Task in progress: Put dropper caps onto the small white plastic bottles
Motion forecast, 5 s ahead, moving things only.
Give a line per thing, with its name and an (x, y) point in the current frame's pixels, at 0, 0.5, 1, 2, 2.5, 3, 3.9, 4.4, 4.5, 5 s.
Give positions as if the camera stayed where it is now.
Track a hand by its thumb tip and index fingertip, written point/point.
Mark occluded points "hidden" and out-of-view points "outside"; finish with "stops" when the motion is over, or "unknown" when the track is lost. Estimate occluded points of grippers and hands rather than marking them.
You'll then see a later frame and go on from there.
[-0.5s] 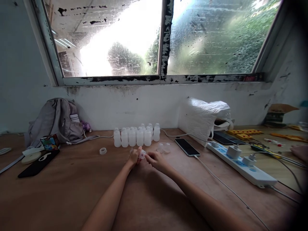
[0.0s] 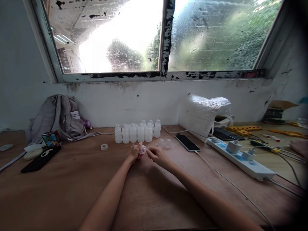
translucent dropper cap with screw ring: (143, 150) (144, 150) (147, 152) (147, 152) (147, 153) (145, 155) (135, 147) (121, 145) stops
right hand: (147, 150)/(150, 158) (148, 149)/(148, 154) (149, 151)/(148, 149) (150, 150)/(148, 149) (149, 151)/(148, 148) (148, 152)/(146, 152) (148, 151)/(145, 149) (138, 118)/(136, 119) (136, 121)/(135, 121) (136, 126)/(136, 123)

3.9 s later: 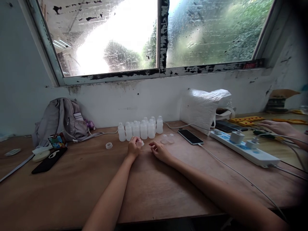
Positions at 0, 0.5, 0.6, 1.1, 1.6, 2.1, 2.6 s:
translucent dropper cap with screw ring: (140, 144) (126, 143) (127, 143) (127, 144) (127, 144) (127, 142) (130, 144)
small white plastic bottle: hidden hidden hidden hidden (140, 127) (134, 120) (137, 149)
left hand: (140, 141)/(142, 142) (123, 139)/(127, 140) (124, 139)/(127, 141) (125, 139)/(128, 141) (125, 139)/(128, 141) (123, 138)/(126, 139) (130, 138)/(127, 137)
right hand: (153, 147)/(150, 145) (140, 116)/(139, 117) (139, 119)/(138, 119) (139, 125)/(139, 121) (139, 122)/(139, 120) (135, 114)/(136, 112) (137, 148)/(138, 139)

